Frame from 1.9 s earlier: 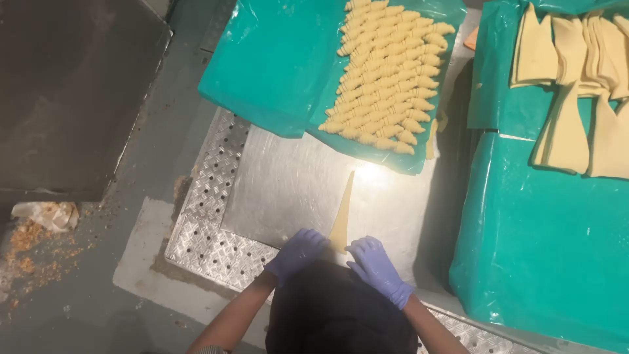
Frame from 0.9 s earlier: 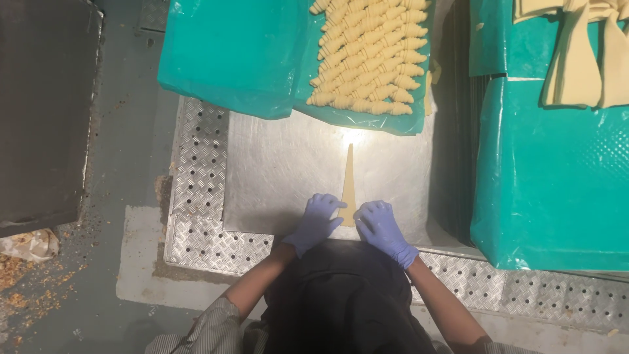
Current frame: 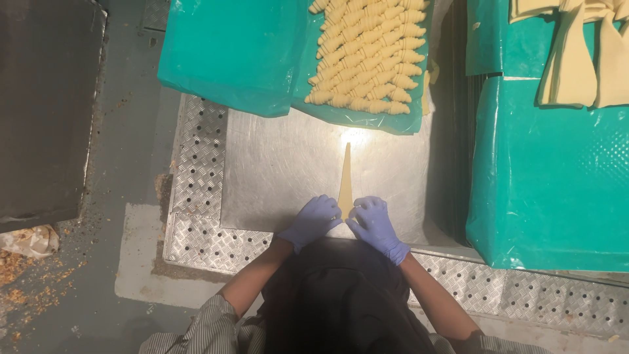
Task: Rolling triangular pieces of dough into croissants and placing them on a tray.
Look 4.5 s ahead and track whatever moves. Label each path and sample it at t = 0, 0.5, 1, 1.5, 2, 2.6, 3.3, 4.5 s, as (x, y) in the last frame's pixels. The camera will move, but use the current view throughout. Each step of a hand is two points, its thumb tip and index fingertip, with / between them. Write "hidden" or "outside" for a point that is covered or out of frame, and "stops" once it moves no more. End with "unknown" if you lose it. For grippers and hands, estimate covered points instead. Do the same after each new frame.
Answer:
dough triangle for croissant: (346, 194) (344, 194) (342, 193) (342, 194) (344, 194) (344, 190) (345, 186) (368, 175)
left hand: (340, 223)/(335, 220) (340, 223)/(340, 214) (337, 222)/(335, 220) (339, 223)/(337, 218) (341, 222)/(340, 214) (341, 214)/(341, 208) (344, 207)/(345, 198) (359, 183)/(368, 173)
right hand: (348, 222)/(352, 218) (346, 225)/(347, 221) (347, 223)/(348, 218) (346, 222)/(347, 215) (347, 222)/(347, 212) (346, 215)/(345, 205) (348, 207)/(347, 196) (367, 183)/(367, 149)

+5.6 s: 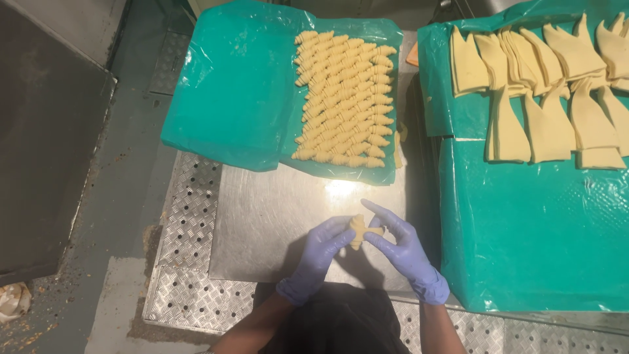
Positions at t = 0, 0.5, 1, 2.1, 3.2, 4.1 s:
dough triangle for croissant: (359, 231) (357, 225) (358, 225) (357, 228) (308, 108) (308, 89)
left hand: (351, 235)/(360, 221) (354, 237)/(360, 219) (350, 235)/(355, 216) (352, 235)/(359, 219) (312, 114)/(309, 105) (317, 99)/(308, 79)
right hand: (363, 239)/(363, 204) (360, 238)/(361, 203) (363, 238)/(362, 203) (365, 230)/(365, 200) (365, 192)/(369, 172) (419, 213)/(424, 208)

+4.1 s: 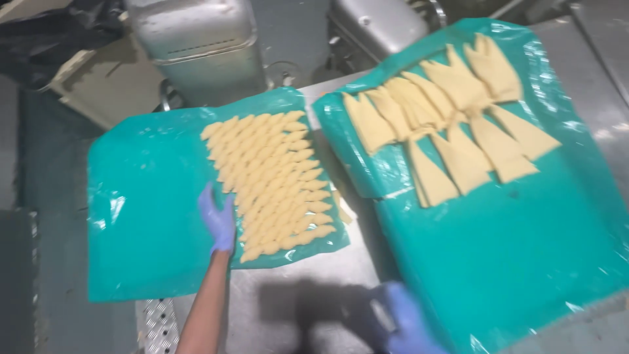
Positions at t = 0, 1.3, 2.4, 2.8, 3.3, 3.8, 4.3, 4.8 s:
dough triangle for croissant: hidden (465, 170) outside outside (288, 338) (285, 324) (285, 318) (284, 349)
left hand: (234, 198)/(216, 185) (308, 343)/(307, 327) outside outside outside outside/(306, 350) outside/(305, 352) outside
right hand: (367, 301)/(369, 292) (444, 159)/(442, 161) (294, 335)/(285, 339) (284, 339)/(279, 343) (283, 322)/(278, 327) (269, 270)/(262, 278) (265, 245)/(260, 250) outside/(296, 344)

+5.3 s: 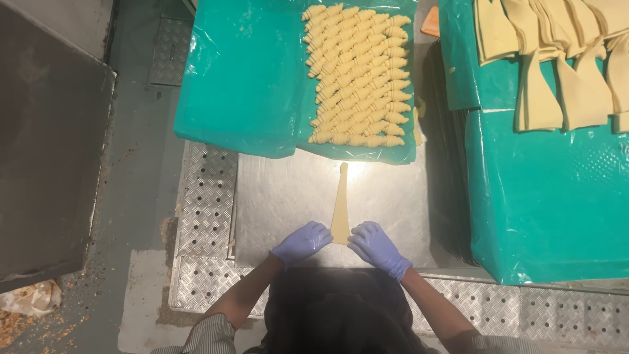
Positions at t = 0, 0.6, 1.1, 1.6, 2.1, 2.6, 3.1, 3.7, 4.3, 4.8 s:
dough triangle for croissant: (340, 213) (339, 214) (342, 216) (343, 215) (343, 212) (343, 208) (345, 207) (345, 204) stops
left hand: (322, 241)/(327, 239) (333, 237)/(337, 222) (325, 250)/(332, 240) (337, 246)/(332, 242) (337, 238)/(337, 228) (340, 242)/(340, 236) (338, 236)/(341, 232) (341, 233)/(340, 227) (342, 227)/(342, 219) (343, 221)/(344, 208)
right hand: (350, 248)/(350, 240) (346, 238)/(346, 228) (350, 253)/(349, 243) (344, 248)/(351, 242) (345, 241)/(348, 234) (347, 241)/(347, 236) (348, 240)/(348, 232) (347, 235)/(347, 225) (348, 229)/(347, 218) (349, 221)/(348, 210)

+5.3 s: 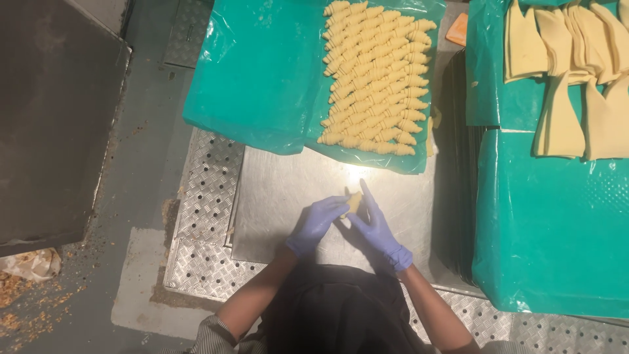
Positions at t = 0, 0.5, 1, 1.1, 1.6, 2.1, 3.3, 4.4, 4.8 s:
dough triangle for croissant: (354, 204) (364, 216) (376, 228) (377, 225) (377, 227) (377, 227) (378, 225) (378, 218) (378, 201)
left hand: (343, 209)/(349, 200) (357, 228)/(366, 216) (367, 238)/(372, 218) (368, 237)/(373, 220) (368, 231)/(376, 216) (370, 233)/(382, 216) (377, 235)/(391, 220) (374, 227)/(384, 210) (373, 206)/(383, 192)
right hand: (349, 216)/(366, 180) (363, 226)/(363, 193) (378, 237)/(377, 202) (377, 237)/(376, 202) (382, 235)/(381, 200) (383, 232)/(382, 201) (387, 228)/(388, 200) (389, 214)/(389, 191) (384, 194)/(390, 167)

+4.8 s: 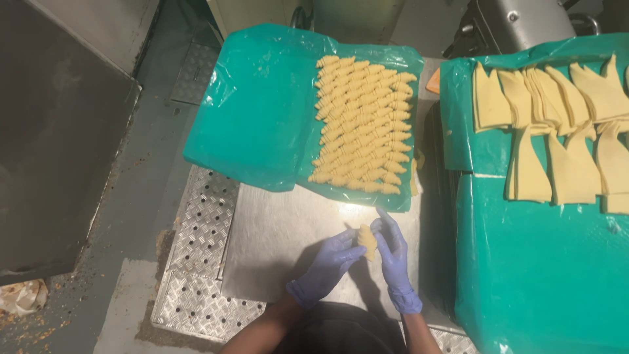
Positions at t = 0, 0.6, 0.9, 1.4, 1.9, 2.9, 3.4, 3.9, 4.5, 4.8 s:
dough triangle for croissant: (367, 242) (321, 121) (321, 121) (327, 123) stops
dough triangle for croissant: (532, 175) (532, 175) (532, 175) (532, 175) (525, 168) (370, 221) (344, 270) (336, 270) (334, 262) (338, 256)
left hand: (361, 247)/(371, 234) (322, 127)/(319, 113) (322, 127)/(320, 114) (328, 148)/(322, 140) (333, 246)/(334, 241) (349, 256)/(359, 237) (333, 269)/(338, 256) (326, 283)/(332, 285) (345, 321)/(344, 284) (345, 319)/(344, 282)
right hand: (373, 235)/(378, 210) (391, 211)/(396, 196) (390, 211)/(394, 199) (485, 243)/(492, 236) (529, 193)/(538, 173) (384, 235)/(377, 229) (351, 254)/(333, 263) (338, 254)/(329, 253) (336, 251)/(328, 251) (340, 232)/(333, 235)

